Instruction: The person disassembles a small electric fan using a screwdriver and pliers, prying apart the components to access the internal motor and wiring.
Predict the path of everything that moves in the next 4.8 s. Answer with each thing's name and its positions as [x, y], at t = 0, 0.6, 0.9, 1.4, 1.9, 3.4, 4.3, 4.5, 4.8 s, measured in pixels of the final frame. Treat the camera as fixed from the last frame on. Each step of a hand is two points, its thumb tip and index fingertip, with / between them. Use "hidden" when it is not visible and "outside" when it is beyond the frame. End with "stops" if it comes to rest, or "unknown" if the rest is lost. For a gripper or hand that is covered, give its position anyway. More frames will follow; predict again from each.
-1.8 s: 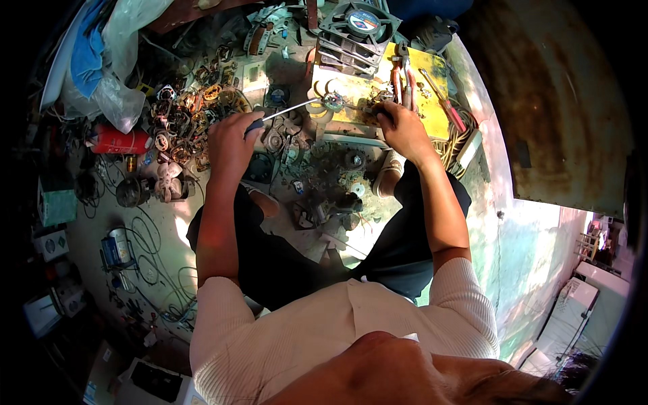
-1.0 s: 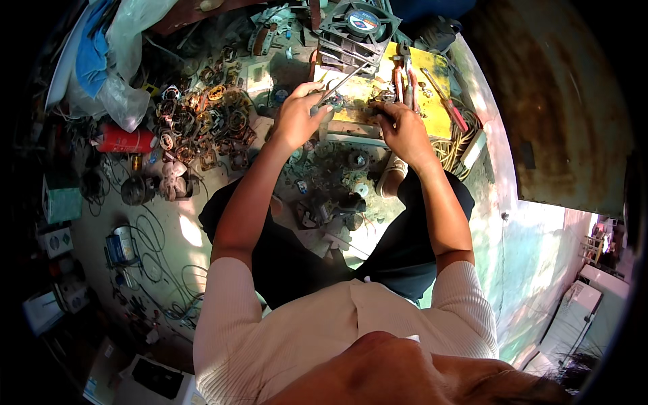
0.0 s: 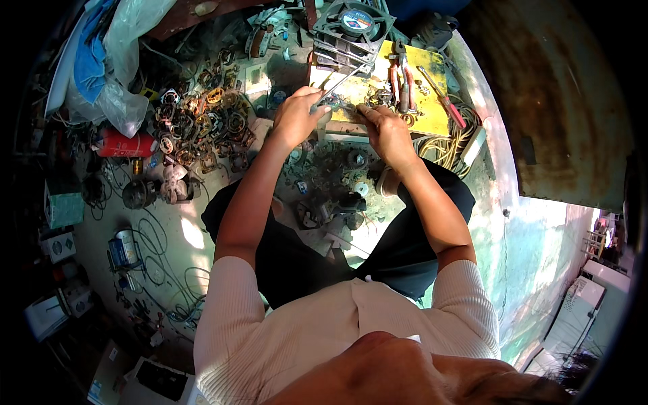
long screwdriver with blue handle: [327, 94] [319, 88] [269, 99] [269, 115] [268, 112] [275, 102] [277, 98] [279, 98] [286, 99]
left hand: [327, 108]/[322, 95] [323, 101]/[316, 93] [279, 107]/[264, 105] [254, 134]/[268, 111] [252, 126]/[270, 109] [268, 104]/[280, 96] [271, 104]/[284, 96] [277, 103]/[289, 96] [278, 101]/[295, 95]
right hand: [368, 120]/[360, 107] [355, 124]/[352, 111] [357, 122]/[353, 111] [358, 121]/[355, 110] [359, 121]/[355, 111] [358, 119]/[355, 110] [358, 125]/[360, 123] stops

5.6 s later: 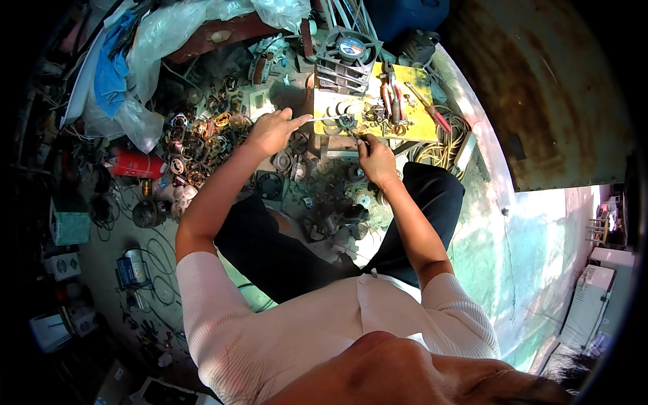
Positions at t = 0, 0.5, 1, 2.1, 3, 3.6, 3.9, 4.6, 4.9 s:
long screwdriver with blue handle: [299, 123] [299, 125] [301, 105] [301, 103] [300, 121] [307, 127] [310, 132] [303, 131] [305, 134]
small dark screwdriver: [359, 140] [366, 139] [369, 135] [370, 133] [373, 133] [373, 138] [373, 138] [367, 138] [368, 137]
left hand: [287, 128]/[311, 115] [289, 132]/[310, 119] [296, 113]/[306, 106] [292, 104]/[305, 101] [292, 125]/[306, 118] [299, 134]/[312, 123] [306, 140]/[315, 127] [298, 142]/[308, 127] [301, 144]/[311, 129]
right hand: [360, 142]/[362, 139] [366, 140]/[366, 137] [367, 137]/[368, 136] [368, 136]/[367, 134] [374, 135]/[373, 133] [373, 141]/[370, 133] [371, 142]/[370, 132] [370, 141]/[358, 123] [369, 140]/[358, 125]

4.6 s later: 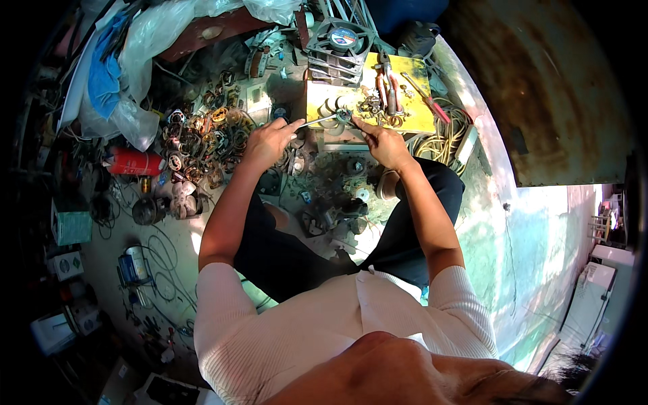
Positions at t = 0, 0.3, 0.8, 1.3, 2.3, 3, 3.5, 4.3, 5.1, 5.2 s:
long screwdriver with blue handle: [297, 126] [299, 128] [301, 132] [297, 124] [305, 129] [303, 126] [286, 109] [290, 120] [288, 113] [290, 112]
small dark screwdriver: [362, 131] [363, 130] [362, 130] [364, 128] [362, 133] [356, 130] [356, 130] [349, 128] [350, 121] [348, 123]
small fan rotor with blades and motor: [343, 115] [343, 115] [342, 115] [341, 116] [339, 118] [342, 117] [337, 121] [329, 117] stops
left hand: [292, 136]/[302, 121] [295, 138]/[305, 123] [296, 142]/[306, 126] [285, 133]/[303, 119] [296, 138]/[310, 122] [302, 130]/[303, 126] [296, 112]/[294, 109] [313, 127]/[300, 123] [307, 116]/[302, 112] [308, 118]/[303, 111]
right hand: [366, 134]/[353, 116] [364, 133]/[353, 118] [363, 136]/[353, 120] [365, 133]/[352, 118] [363, 138]/[350, 120] [354, 132]/[359, 135] [356, 131]/[358, 129] [347, 126]/[350, 125] [349, 125]/[345, 113] [347, 126]/[343, 115]

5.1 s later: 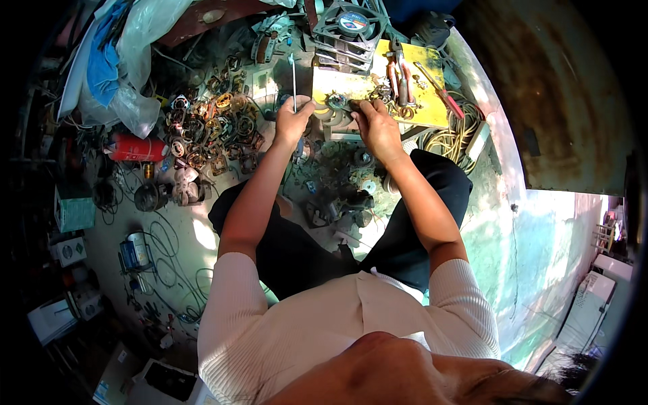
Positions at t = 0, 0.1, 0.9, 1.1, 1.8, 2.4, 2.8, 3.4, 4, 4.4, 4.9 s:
long screwdriver with blue handle: [295, 99] [296, 98] [331, 102] [334, 101] [335, 98] [334, 100] [334, 99] [279, 112] [289, 106] [293, 107] [296, 91]
small dark screwdriver: [359, 110] [357, 112] [359, 112] [359, 111] [360, 113] [355, 117] [355, 115] [370, 110] stops
left hand: [314, 103]/[310, 99] [315, 105]/[310, 98] [336, 112]/[342, 91] [337, 112]/[342, 93] [340, 110]/[336, 94] [340, 109]/[337, 92] [341, 110]/[336, 91] [287, 121]/[276, 108] [273, 116]/[282, 104] [282, 117]/[288, 106] [292, 98]/[279, 93]
right hand: [358, 114]/[354, 101] [356, 115]/[352, 103] [359, 116]/[350, 103] [360, 115]/[352, 102] [362, 119]/[351, 104] [359, 120]/[349, 103] [357, 120]/[351, 103] [370, 113]/[369, 107] [372, 110]/[368, 102] stops

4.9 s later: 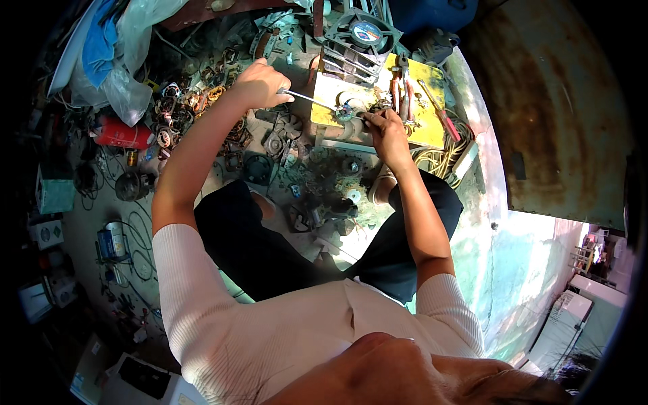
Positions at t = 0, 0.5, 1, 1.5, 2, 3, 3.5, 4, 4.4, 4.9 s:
long screwdriver with blue handle: [295, 94] [298, 99] [298, 106] [302, 105] [301, 104] [293, 101] [286, 108] [291, 116] [295, 115] [286, 110]
small dark screwdriver: [369, 119] [367, 123] [361, 130] [364, 129] [361, 125] [360, 126] [360, 126] [359, 129] [356, 130] [355, 125]
left hand: [289, 101]/[277, 94] [294, 101]/[280, 100] [304, 113]/[285, 108] [312, 103]/[281, 112] [310, 102]/[279, 111] [299, 105]/[271, 105] [291, 112]/[264, 113] [296, 115]/[277, 123] [301, 113]/[275, 126] [295, 112]/[263, 119]
right hand: [369, 122]/[365, 113] [369, 128]/[364, 117] [363, 137]/[358, 121] [362, 132]/[366, 130] [362, 129]/[364, 127] [358, 129]/[359, 123] [359, 128]/[355, 118] [359, 130]/[355, 119] [358, 134]/[355, 119] [355, 129]/[354, 117]

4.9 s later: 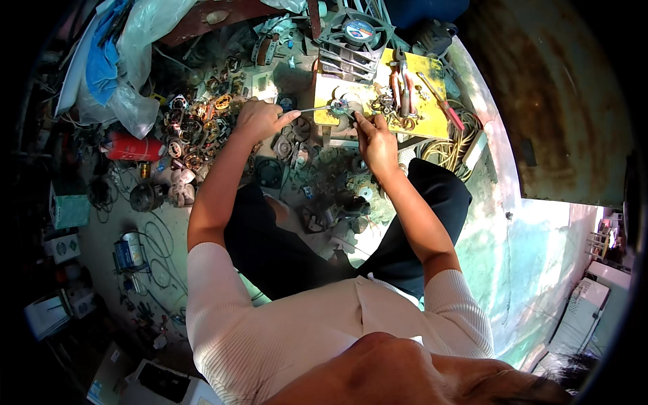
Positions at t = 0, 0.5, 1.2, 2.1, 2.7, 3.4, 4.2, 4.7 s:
long screwdriver with blue handle: [291, 113] [297, 120] [308, 120] [305, 123] [309, 111] [324, 87] [281, 126] [297, 120]
small dark screwdriver: [358, 123] [358, 123] [353, 122] [358, 117] [363, 112] [352, 99] [356, 115] [326, 116]
small fan rotor with blades and motor: [339, 106] [340, 106] [345, 101] [349, 103] [352, 102] [340, 99] [338, 104] [310, 107]
left hand: [299, 115]/[269, 124] [302, 120]/[280, 132] [309, 117]/[293, 139] [311, 129]/[298, 128] [311, 119]/[295, 119] [304, 95]/[303, 89] [279, 97]/[293, 98] [295, 100]/[308, 86]
right hand: [359, 127]/[357, 116] [358, 126]/[357, 115] [355, 133]/[352, 110] [363, 128]/[356, 101] [367, 123]/[368, 120] [364, 107]/[363, 101] [348, 112]/[349, 111] [324, 119]/[323, 93]

